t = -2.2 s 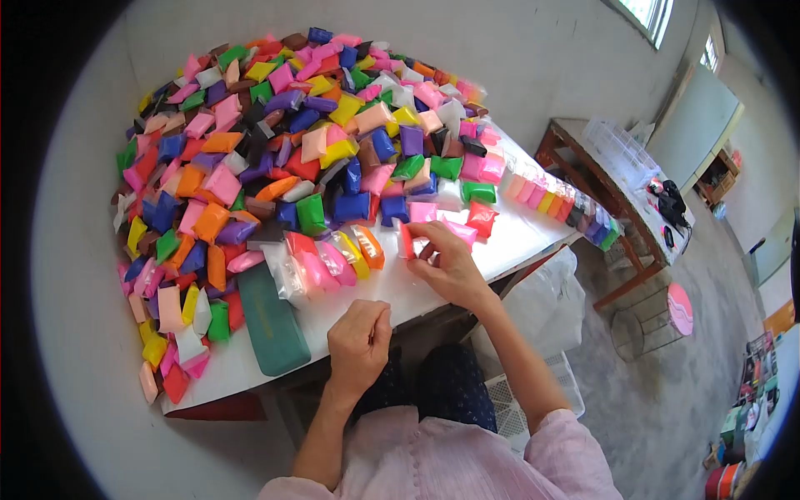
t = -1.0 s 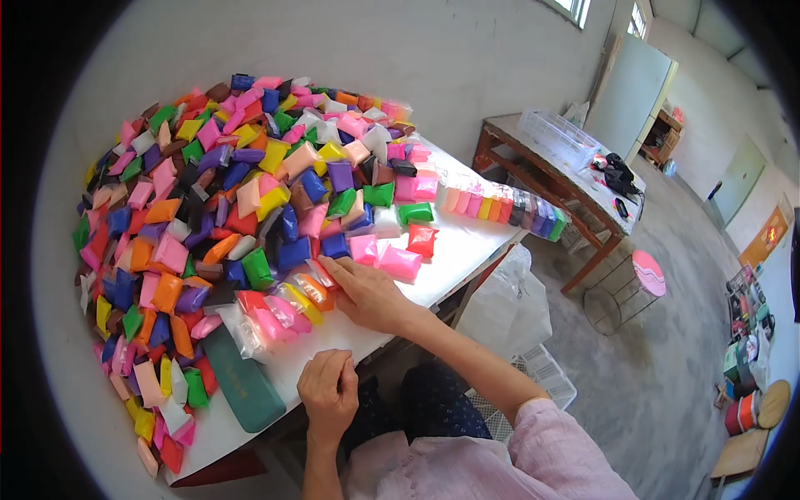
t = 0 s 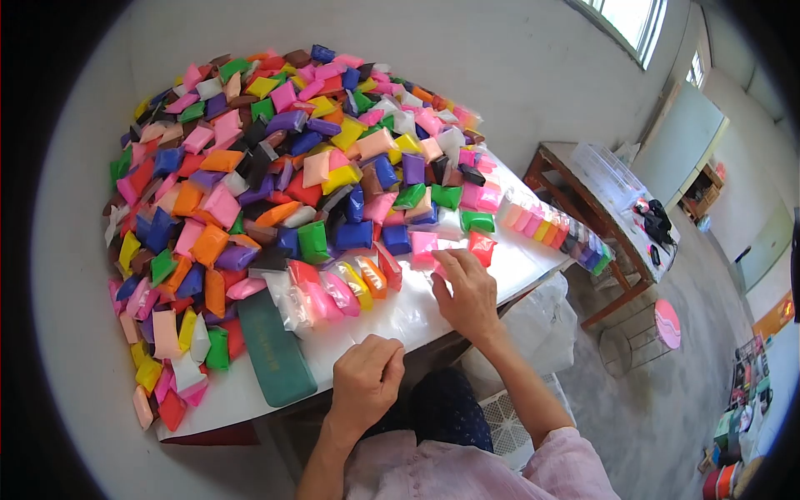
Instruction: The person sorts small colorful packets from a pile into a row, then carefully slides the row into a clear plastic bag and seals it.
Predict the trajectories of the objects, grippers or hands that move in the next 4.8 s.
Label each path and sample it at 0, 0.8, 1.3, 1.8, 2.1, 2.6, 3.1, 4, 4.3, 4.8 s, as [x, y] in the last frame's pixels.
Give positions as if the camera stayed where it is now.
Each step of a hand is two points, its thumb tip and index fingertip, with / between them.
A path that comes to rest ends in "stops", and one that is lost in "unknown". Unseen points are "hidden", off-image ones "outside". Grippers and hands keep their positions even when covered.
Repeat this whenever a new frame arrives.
brown packet: [371, 181] [371, 181] [373, 173] [427, 312] [420, 317] [421, 319] [446, 339] [407, 262] [402, 258] [401, 256]
left hand: [397, 352]/[399, 349] [399, 345]/[398, 342] [400, 345]/[400, 341] [421, 350]/[405, 336] [421, 344]/[404, 332] [414, 341]/[410, 341] [414, 366]/[419, 357] [392, 345]/[389, 334] [390, 344]/[390, 331] [366, 325]/[372, 314]
right hand: [435, 281]/[437, 252] [420, 240]/[421, 225] [373, 169]/[388, 175] [443, 295]/[451, 299] [451, 315]/[453, 312] [436, 337]/[445, 335] [438, 351]/[450, 336] [410, 282]/[401, 248] [414, 278]/[397, 242] [409, 279]/[403, 241]

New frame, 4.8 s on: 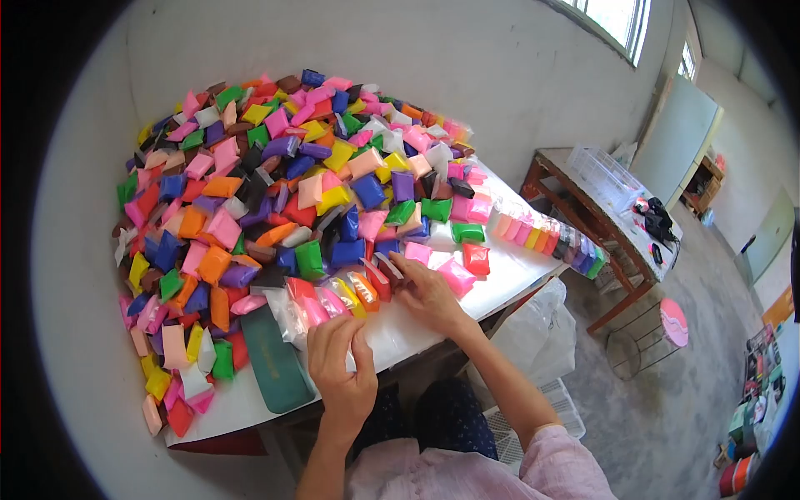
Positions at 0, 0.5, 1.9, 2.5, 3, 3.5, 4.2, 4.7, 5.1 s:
left hand: [355, 335]/[360, 325] [367, 362]/[371, 348] [371, 365]/[373, 353] stops
right hand: [400, 292]/[393, 256] [399, 292]/[395, 256] [405, 300]/[402, 265] [406, 300]/[402, 267] [405, 300]/[403, 263] [404, 300]/[402, 264] [399, 296]/[399, 264] [404, 287]/[407, 271] [413, 285]/[422, 270]

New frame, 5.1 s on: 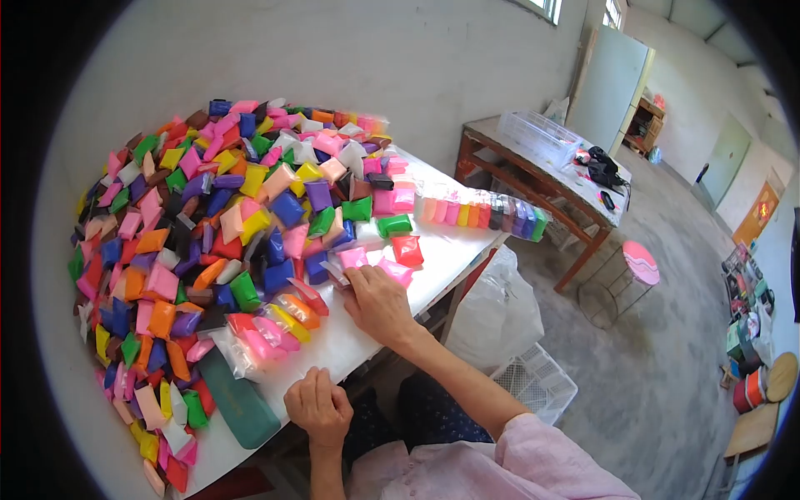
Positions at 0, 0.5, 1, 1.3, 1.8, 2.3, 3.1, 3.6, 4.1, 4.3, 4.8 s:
black packet: [254, 247] [254, 247] [254, 247] [254, 247] [261, 226] [343, 350] [338, 350] [309, 353] [334, 356] stops
left hand: [324, 383]/[322, 371] [325, 384]/[322, 371] [330, 383]/[322, 370] [331, 383]/[322, 370] [329, 385]/[318, 370] [344, 379]/[325, 363] [337, 373]/[326, 368] [315, 376]/[309, 376] [332, 382]/[324, 377] stops
right hand: [345, 293]/[350, 276] [345, 283]/[359, 275] [326, 277]/[337, 240] [270, 236]/[262, 226] [286, 222]/[286, 218] [349, 325]/[355, 332] [358, 373]/[366, 361] [389, 343]/[399, 344] [351, 376]/[360, 370] [349, 376]/[362, 372] [357, 368]/[369, 372]

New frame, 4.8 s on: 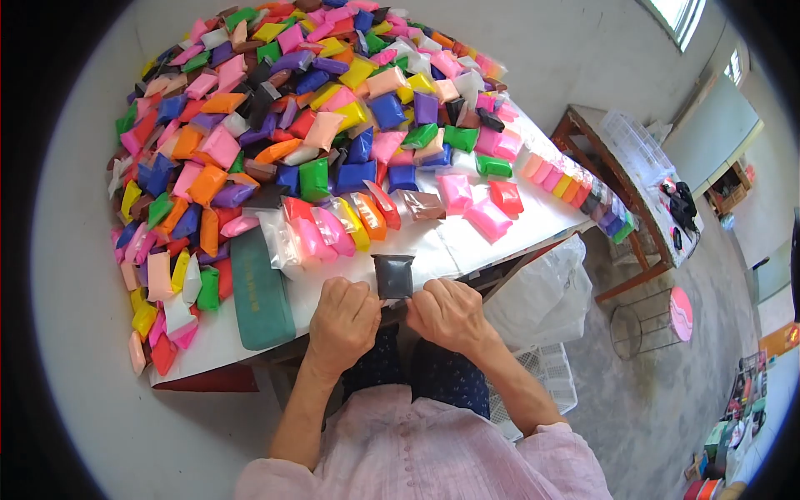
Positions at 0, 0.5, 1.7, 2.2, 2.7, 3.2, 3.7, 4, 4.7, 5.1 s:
brown packet: [422, 206] [425, 206] [440, 191] [440, 191] [440, 191] [440, 191] [436, 196] [432, 199] [432, 198] [423, 206]
black packet: [394, 276] [406, 275] [400, 198] [399, 191] [404, 201] [404, 208] [407, 214] stops
left hand: [377, 305]/[374, 300] [387, 303]/[386, 287] [389, 291]/[385, 276] [389, 298]/[388, 280] [382, 201]/[376, 161] [385, 181]/[387, 179] [393, 196]/[406, 180] [390, 205]/[408, 190] stops
right hand: [411, 298]/[425, 307] [425, 225]/[425, 213] [405, 220]/[413, 193] [404, 215]/[411, 186] [404, 220]/[409, 192] [408, 227]/[413, 198] [445, 212]/[447, 183] [440, 209]/[445, 192] [436, 209]/[432, 183] [424, 216]/[420, 183]

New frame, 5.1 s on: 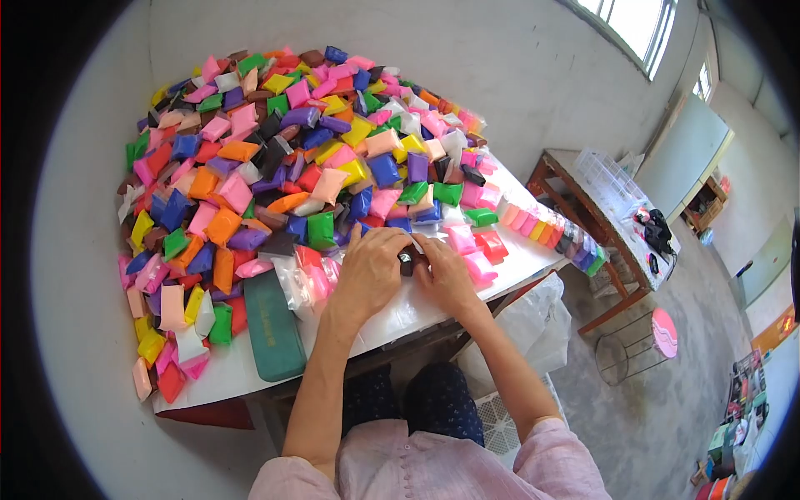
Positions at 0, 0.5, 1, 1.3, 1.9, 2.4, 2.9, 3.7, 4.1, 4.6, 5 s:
left hand: [390, 256]/[405, 242] [337, 260]/[346, 215] outside/[225, 404] outside/[347, 438] outside/[221, 498] [430, 303]/[429, 289] [422, 297]/[421, 288] [421, 301]/[421, 293] stops
right hand: [419, 264]/[416, 235] [420, 270]/[420, 234] [427, 277]/[427, 232] [421, 275]/[423, 234] [419, 271]/[421, 232] [423, 270]/[420, 236] [420, 268]/[423, 236] [433, 279]/[441, 246] [434, 280]/[440, 249] [436, 281]/[440, 252] [447, 246]/[447, 225]

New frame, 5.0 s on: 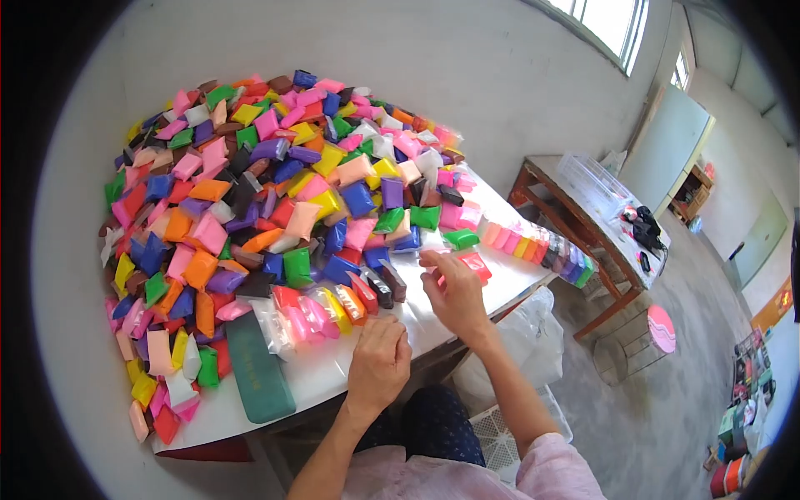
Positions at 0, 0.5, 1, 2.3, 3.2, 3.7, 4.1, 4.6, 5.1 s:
purple packet: [392, 192] [394, 188] [430, 322] [413, 339] [439, 295] [401, 272] stops
pink packet: [441, 265] [441, 265] [441, 265] [441, 265] [441, 265] [441, 265] [442, 265] [442, 264] [433, 248]
pink packet: [461, 295] [461, 295] [461, 295] [461, 295] hidden hidden hidden [456, 289] [458, 272]
red packet: [476, 266] [476, 266] [476, 266] [476, 266] [476, 266] [476, 266] [476, 266] [471, 264] [472, 250]
left hand: [403, 337]/[402, 331] [404, 340]/[401, 331] [423, 350]/[408, 332] [404, 363]/[397, 366] [402, 358]/[397, 349] [385, 347]/[383, 345] [386, 348]/[384, 348] stops
right hand: [426, 276]/[424, 255] [387, 197]/[407, 178] [444, 316]/[433, 310] [428, 358]/[440, 363] [435, 314]/[441, 284] [413, 289]/[398, 261] [418, 288]/[410, 251] [445, 302]/[462, 274] [451, 284]/[465, 260]

